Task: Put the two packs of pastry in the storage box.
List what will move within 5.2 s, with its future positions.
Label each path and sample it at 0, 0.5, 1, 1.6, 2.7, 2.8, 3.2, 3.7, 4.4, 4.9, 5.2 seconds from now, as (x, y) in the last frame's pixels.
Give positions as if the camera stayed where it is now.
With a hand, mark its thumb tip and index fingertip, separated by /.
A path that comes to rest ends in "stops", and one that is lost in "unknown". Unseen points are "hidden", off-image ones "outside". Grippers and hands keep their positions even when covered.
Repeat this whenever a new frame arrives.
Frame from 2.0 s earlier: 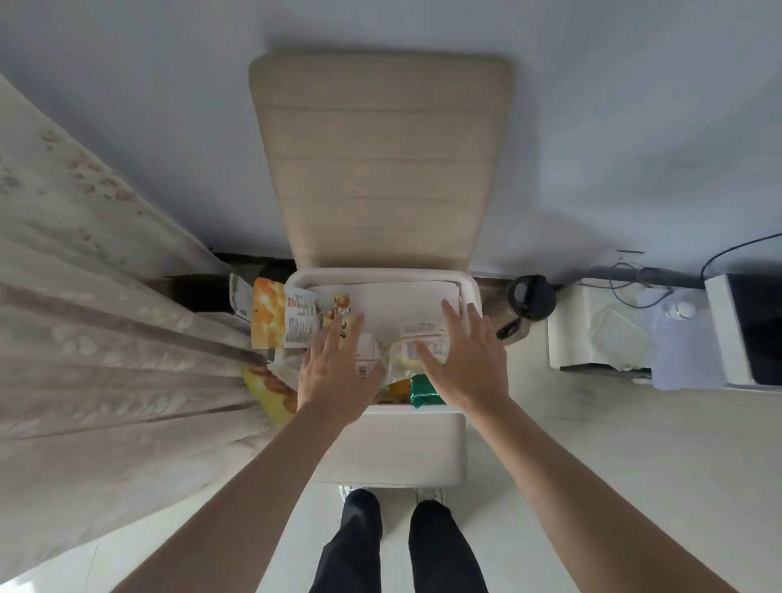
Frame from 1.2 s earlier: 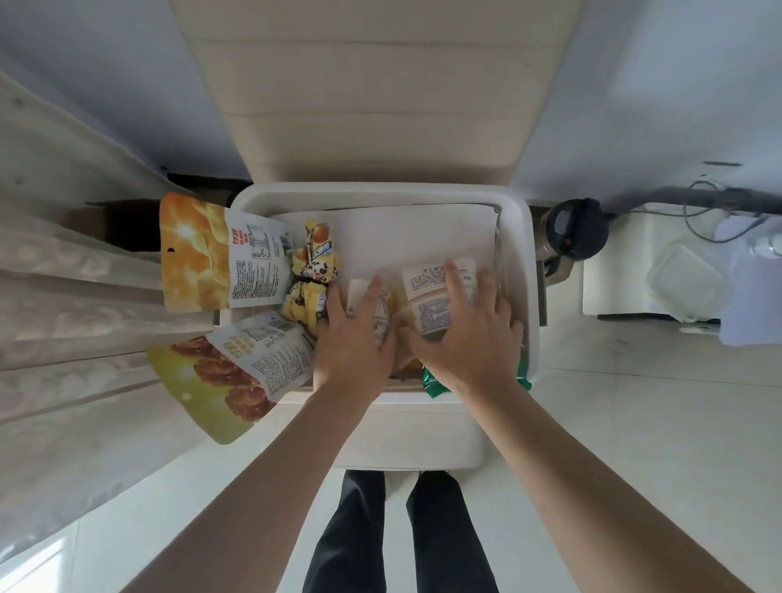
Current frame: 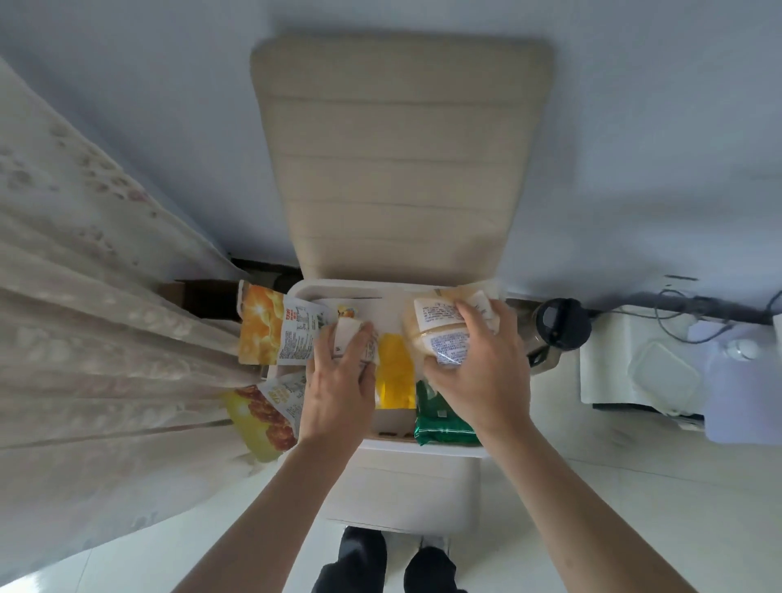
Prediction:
yellow and white pastry pack: (376, 362) (442, 323) outside hidden hidden hidden hidden hidden hidden hidden hidden
clear-wrapped round pastry pack: (447, 326) (685, 284) hidden hidden hidden hidden hidden hidden hidden hidden hidden
left hand: (368, 362)/(366, 323) (421, 312)/(426, 241) outside unknown
right hand: (425, 357)/(453, 300) (593, 351)/(712, 225) unknown

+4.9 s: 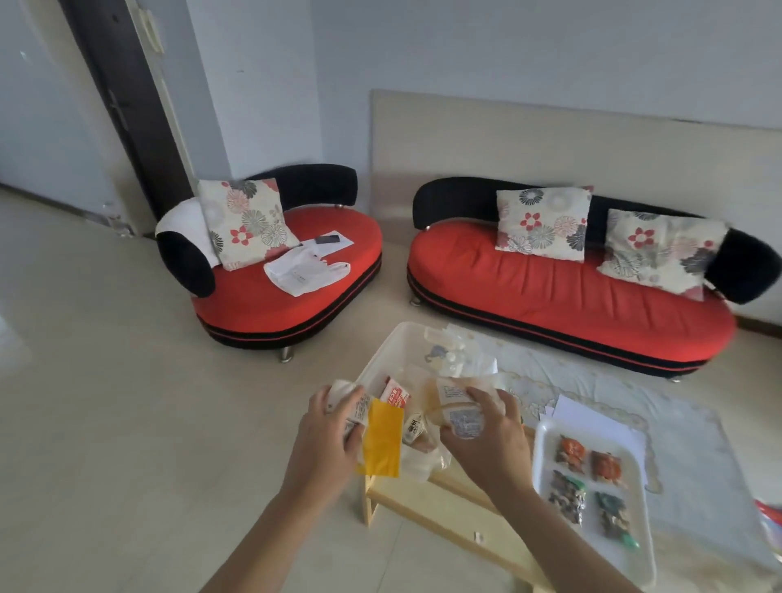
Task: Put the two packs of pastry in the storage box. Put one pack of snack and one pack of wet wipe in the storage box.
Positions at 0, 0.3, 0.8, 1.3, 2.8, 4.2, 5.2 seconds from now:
yellow and white pastry pack: (370, 428) (373, 402) (398, 369) (413, 353) (411, 343) hidden hidden
clear-wrapped round pastry pack: (457, 405) (444, 393) (451, 363) (454, 356) (429, 358) hidden hidden
left hand: (361, 422)/(360, 382) (366, 396)/(369, 360) (391, 362)/(399, 338) (410, 349)/(416, 329) (418, 343)/(417, 324) (544, 401)/(580, 360) unknown
right hand: (442, 429)/(468, 386) (429, 413)/(457, 377) (435, 375)/(465, 353) (435, 364)/(466, 348) (433, 348)/(469, 335) (577, 440)/(670, 478) unknown

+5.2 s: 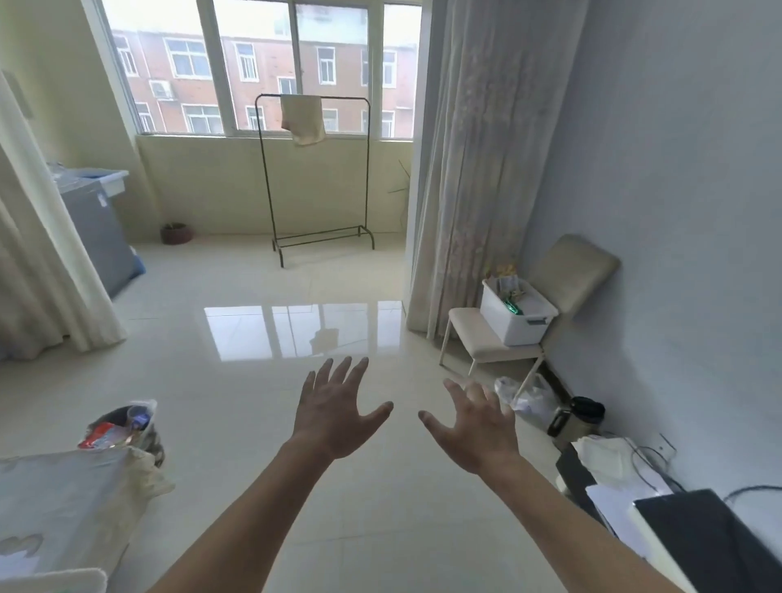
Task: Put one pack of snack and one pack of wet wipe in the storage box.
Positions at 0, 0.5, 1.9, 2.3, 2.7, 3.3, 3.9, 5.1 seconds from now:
left hand: (390, 398)/(364, 350) (455, 330)/(441, 299) (483, 234)/(480, 220) (495, 235)/(496, 225) (496, 226)/(502, 223) (514, 250)/(521, 244) (521, 274)/(529, 269) (507, 301)/(520, 298)
right hand: (422, 409)/(446, 379) (481, 350)/(501, 334) (499, 239)/(515, 240) (509, 239)/(526, 241) (510, 236)/(528, 240) (518, 255)/(535, 261) (520, 275)/(537, 284) (509, 305)/(520, 314)

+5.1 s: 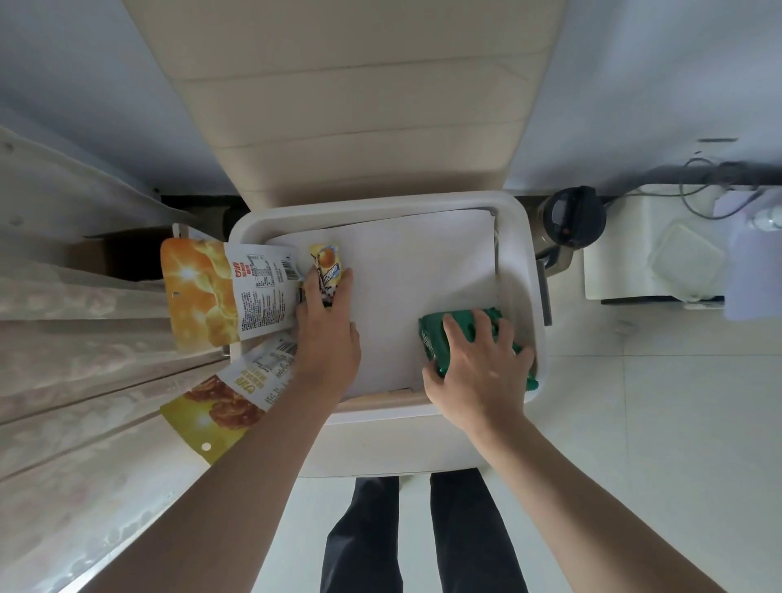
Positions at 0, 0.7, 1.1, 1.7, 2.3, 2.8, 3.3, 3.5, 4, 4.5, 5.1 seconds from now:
small yellow snack pack: (324, 276) (379, 244) outside hidden hidden hidden hidden hidden hidden hidden hidden
green wet wipe pack: (464, 342) (560, 272) outside hidden hidden hidden hidden hidden hidden hidden hidden
left hand: (347, 325)/(344, 270) (419, 327)/(422, 221) outside unknown
right hand: (431, 365)/(453, 325) (566, 330)/(584, 244) unknown

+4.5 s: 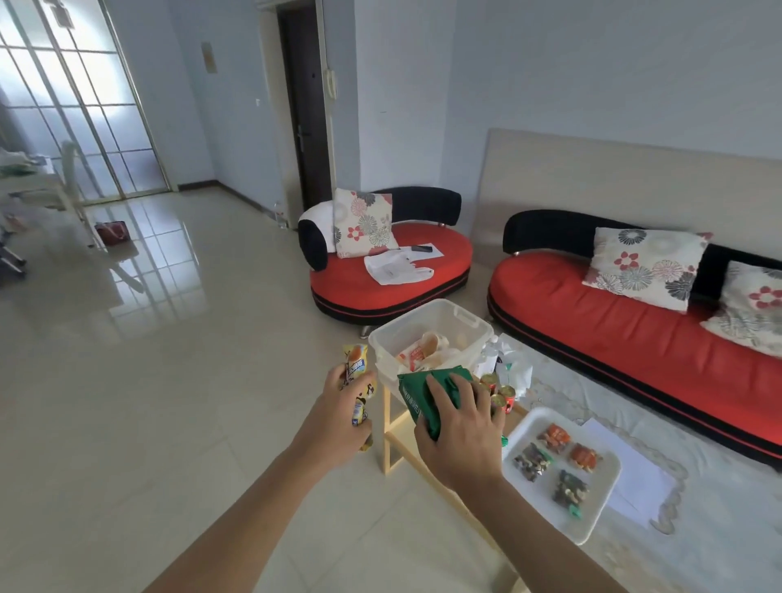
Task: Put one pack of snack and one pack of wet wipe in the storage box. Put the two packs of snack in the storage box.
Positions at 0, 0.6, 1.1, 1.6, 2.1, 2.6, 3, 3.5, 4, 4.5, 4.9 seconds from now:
small yellow snack pack: (358, 389) (348, 319) (356, 276) (401, 282) (415, 279) (415, 300) (405, 305) (405, 305) (405, 305) hidden hidden
green wet wipe pack: (436, 395) (434, 366) (440, 350) (456, 362) (466, 355) (447, 377) (421, 392) (421, 392) (421, 392) (421, 392) hidden
left hand: (366, 418)/(374, 370) (357, 351)/(371, 320) (367, 312)/(382, 288) (402, 317)/(419, 299) (414, 312)/(430, 297) (412, 331)/(428, 319) (416, 330)/(430, 314) (418, 319)/(431, 301) (443, 299)/(466, 289) (453, 332)/(505, 337) (429, 450)/(502, 467)
right hand: (423, 419)/(432, 385) (398, 353)/(414, 336) (393, 319)/(414, 308) (420, 317)/(439, 314) (435, 307)/(454, 307) (421, 319)/(441, 324) (413, 318)/(440, 320) (430, 310)/(459, 310) (464, 307)/(500, 315) (456, 375)/(494, 400) (396, 528)/outside

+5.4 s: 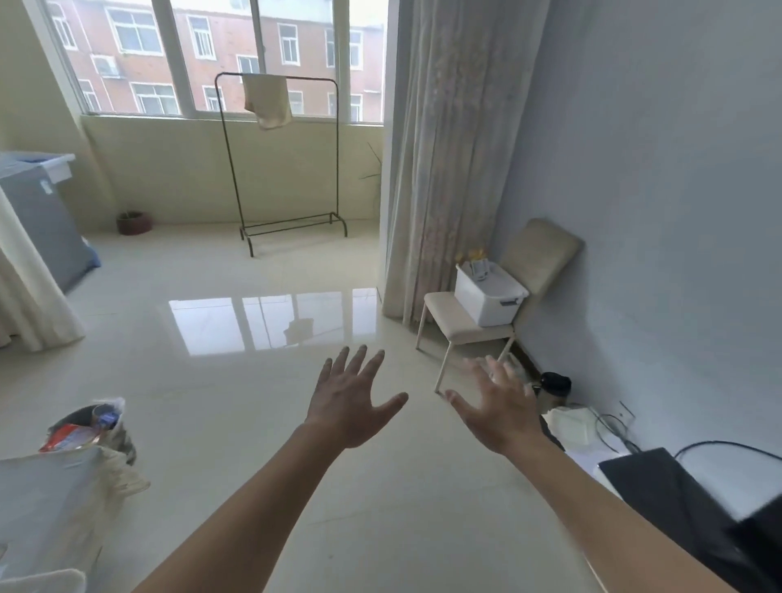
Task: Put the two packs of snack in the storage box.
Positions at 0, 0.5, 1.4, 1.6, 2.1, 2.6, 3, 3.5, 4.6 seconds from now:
left hand: (404, 390)/(381, 343) (446, 313)/(431, 284) (463, 246)/(457, 230) (476, 237)/(468, 224) (490, 224)/(479, 214) (489, 222)/(481, 214) (483, 210)/(476, 206) (478, 222)/(471, 215) (473, 268)/(464, 261)
right hand: (449, 389)/(467, 362) (487, 327)/(502, 311) (487, 251)/(500, 249) (498, 241)/(508, 240) (513, 226)/(521, 223) (508, 225)/(514, 222) (501, 215)/(506, 210) (495, 225)/(496, 219) (481, 265)/(480, 255)

